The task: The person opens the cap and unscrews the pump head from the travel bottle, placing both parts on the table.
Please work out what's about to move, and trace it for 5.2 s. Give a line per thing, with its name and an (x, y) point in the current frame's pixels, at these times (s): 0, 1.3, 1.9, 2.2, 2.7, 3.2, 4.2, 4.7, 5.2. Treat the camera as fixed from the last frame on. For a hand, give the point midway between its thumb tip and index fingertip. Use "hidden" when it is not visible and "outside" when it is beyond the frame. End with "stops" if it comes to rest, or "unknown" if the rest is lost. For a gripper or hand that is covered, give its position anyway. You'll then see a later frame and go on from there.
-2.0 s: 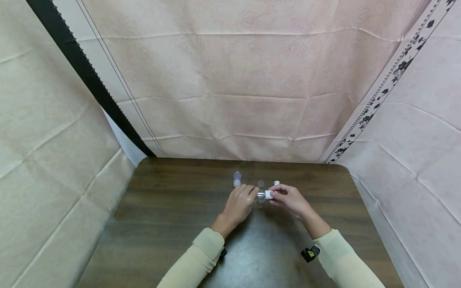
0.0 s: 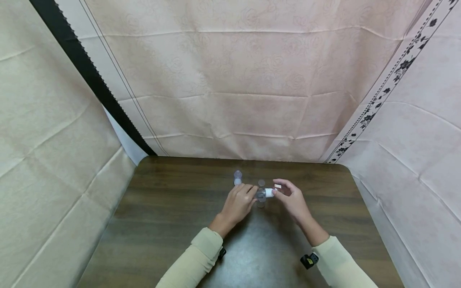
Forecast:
clear plastic travel bottle: (259, 194) (260, 194) (258, 194) (258, 194) (255, 193) (253, 193) stops
white pump head: (270, 193) (272, 191) (272, 189) (276, 186) (281, 185) (283, 191) (280, 199) stops
right hand: (271, 186) (267, 192) (269, 188) (273, 185) (279, 184) (281, 191) (278, 198) stops

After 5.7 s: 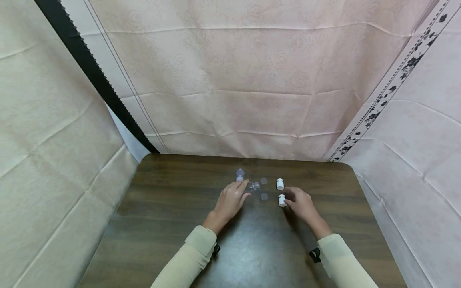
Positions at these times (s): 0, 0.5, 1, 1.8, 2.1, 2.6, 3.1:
clear plastic travel bottle: (250, 188) (248, 187) (246, 187) (239, 188) (238, 190) stops
left hand: (248, 187) (246, 187) (245, 187) (240, 188) (239, 189) stops

